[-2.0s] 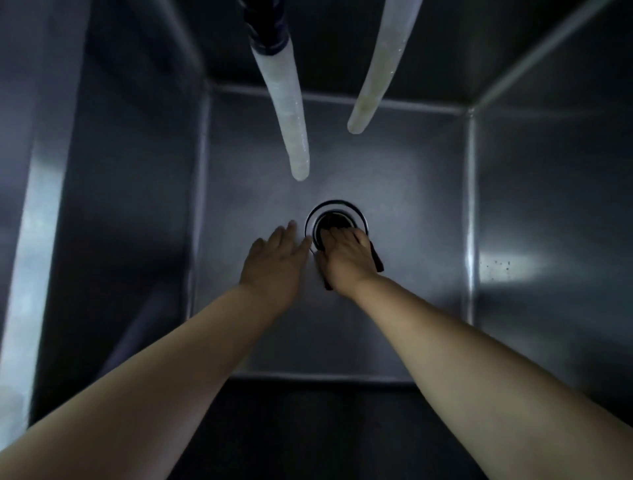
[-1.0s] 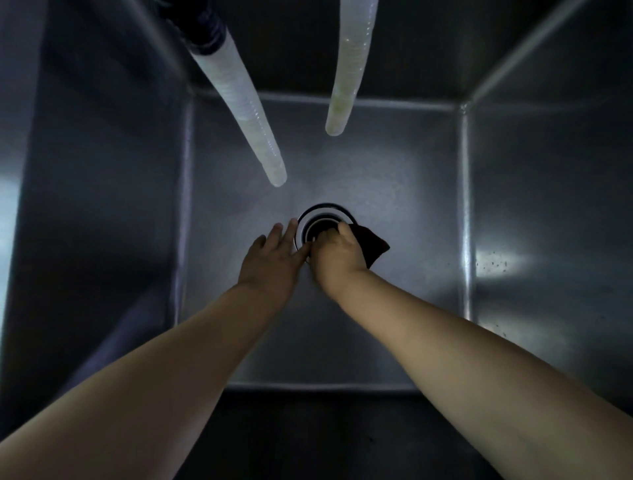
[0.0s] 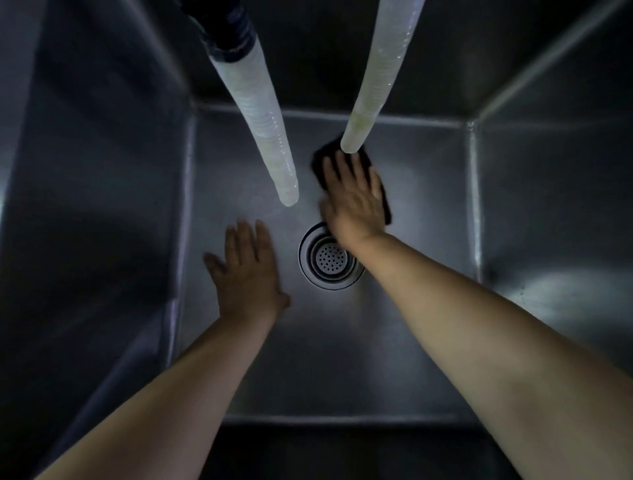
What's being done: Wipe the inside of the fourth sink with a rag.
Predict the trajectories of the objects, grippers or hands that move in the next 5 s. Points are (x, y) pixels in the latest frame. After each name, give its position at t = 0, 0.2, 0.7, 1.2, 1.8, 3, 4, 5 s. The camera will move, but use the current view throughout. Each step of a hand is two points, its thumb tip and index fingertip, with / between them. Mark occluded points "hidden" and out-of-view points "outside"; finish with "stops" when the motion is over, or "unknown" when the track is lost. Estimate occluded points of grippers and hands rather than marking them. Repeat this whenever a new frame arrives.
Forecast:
dark brown rag: (348, 176) (272, 190) (432, 156) (374, 317) (417, 334) (431, 165) (412, 254) (351, 359)
left hand: (289, 296)/(255, 224) (288, 295)/(247, 235) (276, 283)/(247, 234) (319, 298)/(319, 260) (412, 299)/(410, 292) (469, 179)/(461, 141) (435, 273)/(435, 228) (358, 413)/(383, 372)
right hand: (318, 199)/(319, 161) (270, 210)/(254, 179) (412, 176)/(419, 141) (388, 345)/(360, 306) (586, 125)/(552, 123) (584, 125)/(564, 145) (585, 130)/(558, 142) (501, 215)/(473, 211)

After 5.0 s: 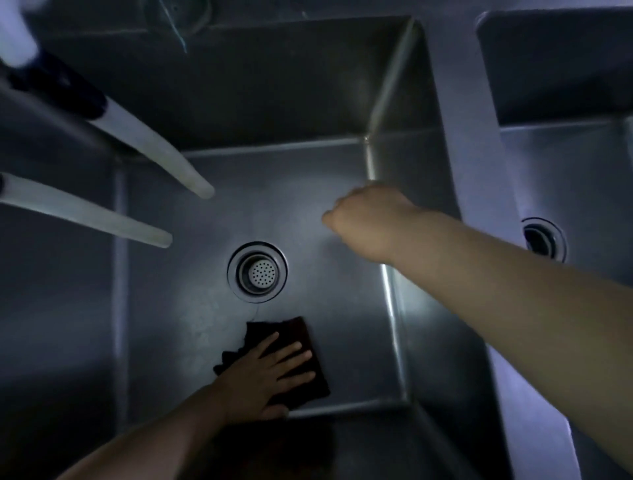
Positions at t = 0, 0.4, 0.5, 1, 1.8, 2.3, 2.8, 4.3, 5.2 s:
dark brown rag: (279, 361) (290, 241) (272, 215) (163, 229) (215, 221) (238, 340) (275, 344) (221, 378) (329, 390)
left hand: (285, 408)/(308, 369) (308, 255)/(306, 216) (295, 228)/(287, 190) (188, 218)/(159, 197) (243, 232)/(230, 199) (257, 370)/(275, 328) (231, 364)/(244, 315) (73, 389)/(91, 361) (81, 393)/(96, 378)
right hand: (354, 225)/(341, 223) (350, 271)/(344, 262) (347, 268)/(339, 256) (324, 271)/(330, 247) (325, 273)/(331, 248) (326, 275)/(330, 251) (313, 307)/(306, 291) (218, 421)/(193, 421) (344, 412)/(320, 391)

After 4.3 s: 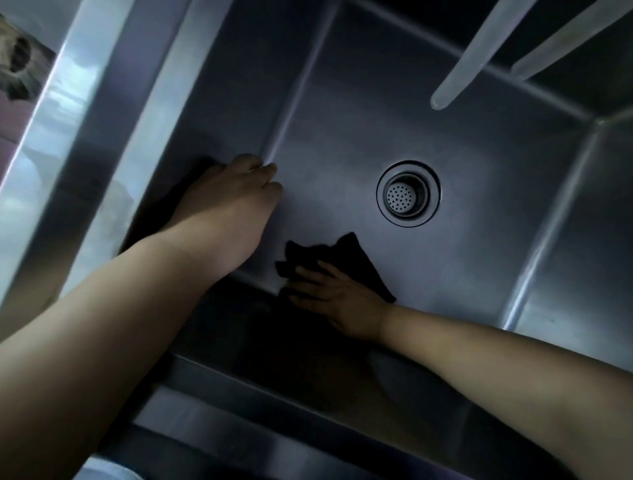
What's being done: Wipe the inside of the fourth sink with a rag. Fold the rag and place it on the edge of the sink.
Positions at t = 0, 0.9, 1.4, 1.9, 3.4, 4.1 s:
dark brown rag: (334, 272) (429, 339) (305, 332) (421, 403) hidden hidden
left hand: (253, 203)/(269, 186) (262, 210)/(272, 205) (262, 207)/(274, 202) (263, 220)/(273, 219) unknown
right hand: (315, 307)/(293, 294) (438, 364)/(415, 334) (306, 329)/(281, 302) (413, 388)/(405, 387) unknown

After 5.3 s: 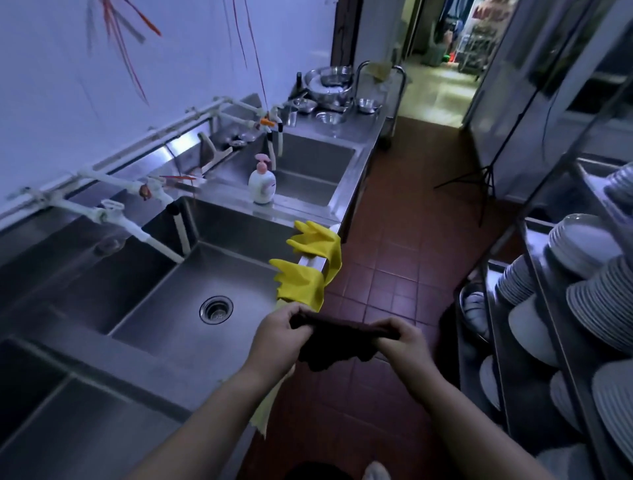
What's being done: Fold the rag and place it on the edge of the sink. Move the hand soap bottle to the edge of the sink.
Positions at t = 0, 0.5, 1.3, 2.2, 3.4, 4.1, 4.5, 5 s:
dark brown rag: (339, 338) (409, 217) (377, 138) (346, 122) (317, 124) stops
left hand: (313, 323)/(323, 318) (387, 210)/(391, 209) (358, 141)/(358, 142) (330, 124)/(331, 123) (311, 130)/(306, 130) (321, 128)/(318, 127) (316, 140)/(312, 139) (299, 176)/(297, 171)
right hand: (375, 339)/(371, 328) (424, 219)/(425, 217) (387, 138)/(387, 140) (349, 120)/(352, 122) (327, 128)/(321, 126) (322, 121)/(317, 125) (310, 125)/(309, 132) (270, 140)/(261, 141)

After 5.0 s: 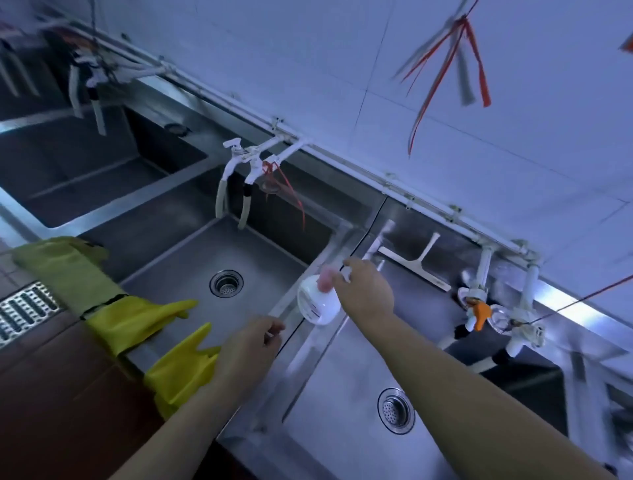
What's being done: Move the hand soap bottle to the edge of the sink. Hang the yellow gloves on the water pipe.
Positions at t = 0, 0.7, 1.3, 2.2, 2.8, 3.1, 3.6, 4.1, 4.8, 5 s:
white soap bottle with pink pump: (319, 297) (334, 320) (514, 437) (530, 330) (542, 327) stops
yellow rubber glove: (133, 320) (133, 320) (133, 320) (133, 320) (133, 320) (133, 320) (133, 320) (133, 320) (158, 317) (187, 343)
left hand: (274, 336)/(281, 330) (313, 341)/(323, 340) (478, 384)/(485, 385) (486, 394)/(488, 395) (452, 377)/(449, 373) (372, 367)/(372, 365) (131, 344)/(135, 337) (150, 360)/(151, 351) (117, 309)/(112, 318) (147, 343)/(142, 351)
right hand: (337, 276)/(343, 268) (363, 308)/(372, 309) (559, 412)/(580, 417) (590, 313)/(591, 320) (589, 334)/(584, 329) (488, 326)/(486, 327) (218, 314)/(222, 325) (212, 327)/(214, 335) (217, 304)/(215, 311) (226, 303)/(224, 309)

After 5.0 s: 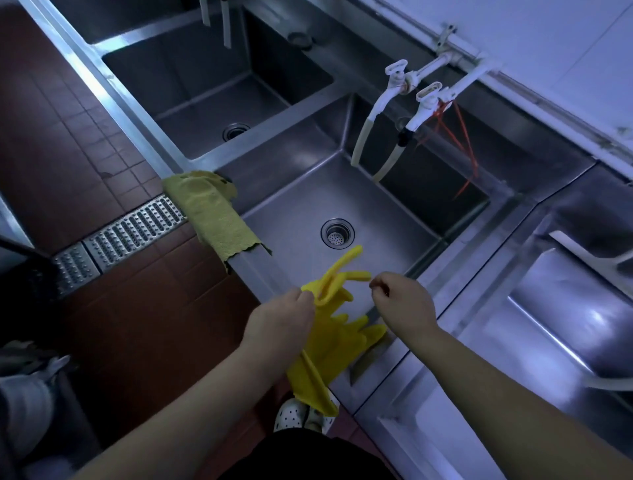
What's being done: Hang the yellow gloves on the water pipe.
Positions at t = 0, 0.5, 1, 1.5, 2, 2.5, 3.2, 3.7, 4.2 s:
yellow rubber glove: (318, 307) (314, 322) (344, 351) (415, 373) (582, 430) outside outside outside outside
yellow rubber glove: (344, 346) (351, 336) (335, 377) (413, 395) outside outside outside outside outside
left hand: (304, 321)/(301, 330) (326, 411)/(319, 384) (342, 334)/(342, 332) (468, 355)/(457, 357) outside outside outside outside outside
right hand: (379, 287)/(374, 292) (399, 337)/(394, 344) (357, 362)/(368, 310) (485, 392)/(513, 360) outside outside outside outside outside

